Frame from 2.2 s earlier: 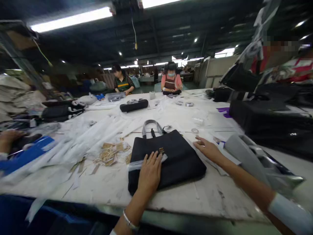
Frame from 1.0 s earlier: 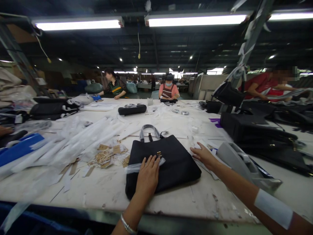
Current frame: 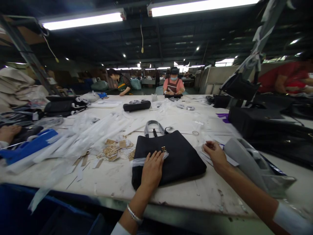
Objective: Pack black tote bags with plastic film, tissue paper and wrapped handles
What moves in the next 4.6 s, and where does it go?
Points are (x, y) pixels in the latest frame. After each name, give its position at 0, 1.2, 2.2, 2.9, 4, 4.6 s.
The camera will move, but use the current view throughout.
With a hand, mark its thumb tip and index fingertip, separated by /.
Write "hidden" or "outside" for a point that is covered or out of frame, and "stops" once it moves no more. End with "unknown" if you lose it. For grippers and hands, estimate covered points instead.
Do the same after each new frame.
translucent plastic film strip: (139, 162) (203, 142) (153, 152) (150, 157) (157, 146) (156, 140)
left hand: (162, 160)/(165, 153) (162, 160)/(165, 153) (163, 164)/(164, 159) (147, 153)/(143, 147) (159, 154)/(156, 149) (160, 147)/(156, 136)
right hand: (202, 144)/(205, 142) (207, 130)/(211, 130) (153, 149)/(153, 149) (156, 152)/(153, 148) (169, 134)/(166, 138) (163, 141)/(161, 140)

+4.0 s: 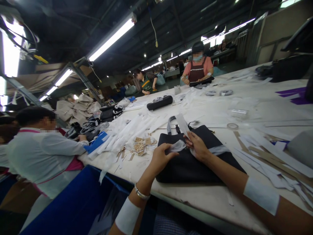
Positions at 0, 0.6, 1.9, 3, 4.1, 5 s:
translucent plastic film strip: (180, 144) (179, 137) (180, 140) (178, 138) (178, 140) (172, 144)
left hand: (178, 153)/(175, 147) (178, 145)/(174, 135) (181, 135)/(182, 137) (176, 135)/(173, 140) (172, 133)/(172, 129) (164, 144)/(167, 140)
right hand: (188, 131)/(186, 136) (181, 140)/(180, 138) (183, 141)/(183, 141) (183, 139)/(183, 141) (183, 139)/(184, 140) (176, 145)/(173, 135)

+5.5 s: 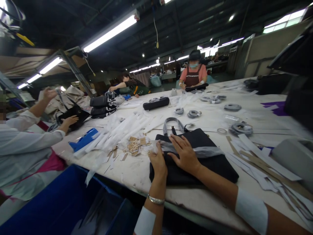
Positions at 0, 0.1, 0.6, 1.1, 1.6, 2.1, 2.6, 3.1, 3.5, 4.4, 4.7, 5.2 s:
translucent plastic film strip: (169, 147) (167, 146) (162, 147) (178, 154) (179, 155) (181, 157) (181, 156) (183, 155) (178, 158) (184, 157) stops
left hand: (159, 143)/(160, 141) (155, 143)/(155, 140) (151, 142)/(150, 139) (143, 149)/(139, 141) (129, 143)/(133, 145) (141, 147)/(145, 142) (157, 145)/(162, 143) (149, 148)/(152, 144) (151, 148)/(154, 144) (176, 159)/(178, 150) (180, 160)/(176, 147) (185, 165)/(180, 151)
right hand: (170, 152)/(168, 138) (171, 154)/(166, 142) (169, 161)/(164, 151) (167, 173)/(160, 156) (166, 177)/(159, 163) (158, 181)/(152, 162) (158, 181)/(152, 164) (160, 170)/(155, 168) (186, 174)/(179, 158) (174, 178)/(168, 165) (188, 163)/(182, 161) (184, 157)/(183, 150)

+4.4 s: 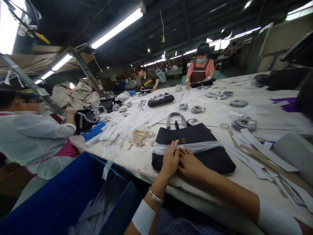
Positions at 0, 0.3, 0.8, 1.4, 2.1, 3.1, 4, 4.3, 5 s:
piece of clear tape: hidden hidden hidden hidden outside outside (181, 144) (180, 147) (186, 147)
left hand: (177, 149)/(179, 141) (181, 150)/(177, 139) (185, 155)/(181, 142) (179, 158)/(184, 151) (182, 160)/(186, 150) stops
right hand: (174, 166)/(169, 154) (188, 152)/(183, 151) (184, 147)/(184, 141) (190, 148)/(188, 145) outside outside (184, 146)/(189, 151) (181, 146)/(189, 149) (192, 142)/(204, 145)

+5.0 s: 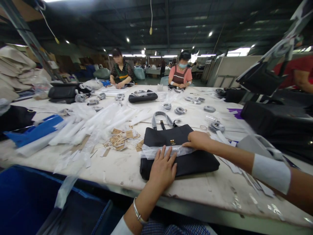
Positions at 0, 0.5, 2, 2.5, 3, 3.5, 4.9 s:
piece of clear tape: hidden (289, 157) outside (181, 154) (173, 153) (175, 153) hidden
left hand: (177, 164)/(177, 153) (175, 164)/(178, 153) (175, 165)/(177, 152) (175, 164)/(178, 153) (175, 165)/(179, 155) (174, 165)/(175, 154) (174, 163)/(171, 148)
right hand: (182, 144)/(193, 146) (294, 160)/(294, 159) outside (185, 153)/(187, 159) (173, 152)/(180, 154) (178, 152)/(185, 147) (190, 160)/(187, 143)

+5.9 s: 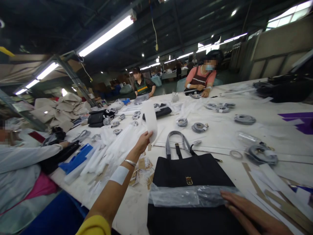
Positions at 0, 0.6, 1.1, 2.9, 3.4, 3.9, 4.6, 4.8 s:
white tissue paper sheet: (150, 119) outside (248, 154) (233, 174) (231, 172) (245, 191) (247, 188) (246, 191)
left hand: (153, 130)/(155, 134) (232, 172)/(232, 167) (221, 154)/(222, 151) (222, 151)/(219, 155) (221, 151)/(220, 155) (221, 151)/(219, 152) stops
right hand: (231, 211)/(222, 193) (299, 187)/(290, 186) (236, 162)/(234, 159) unknown

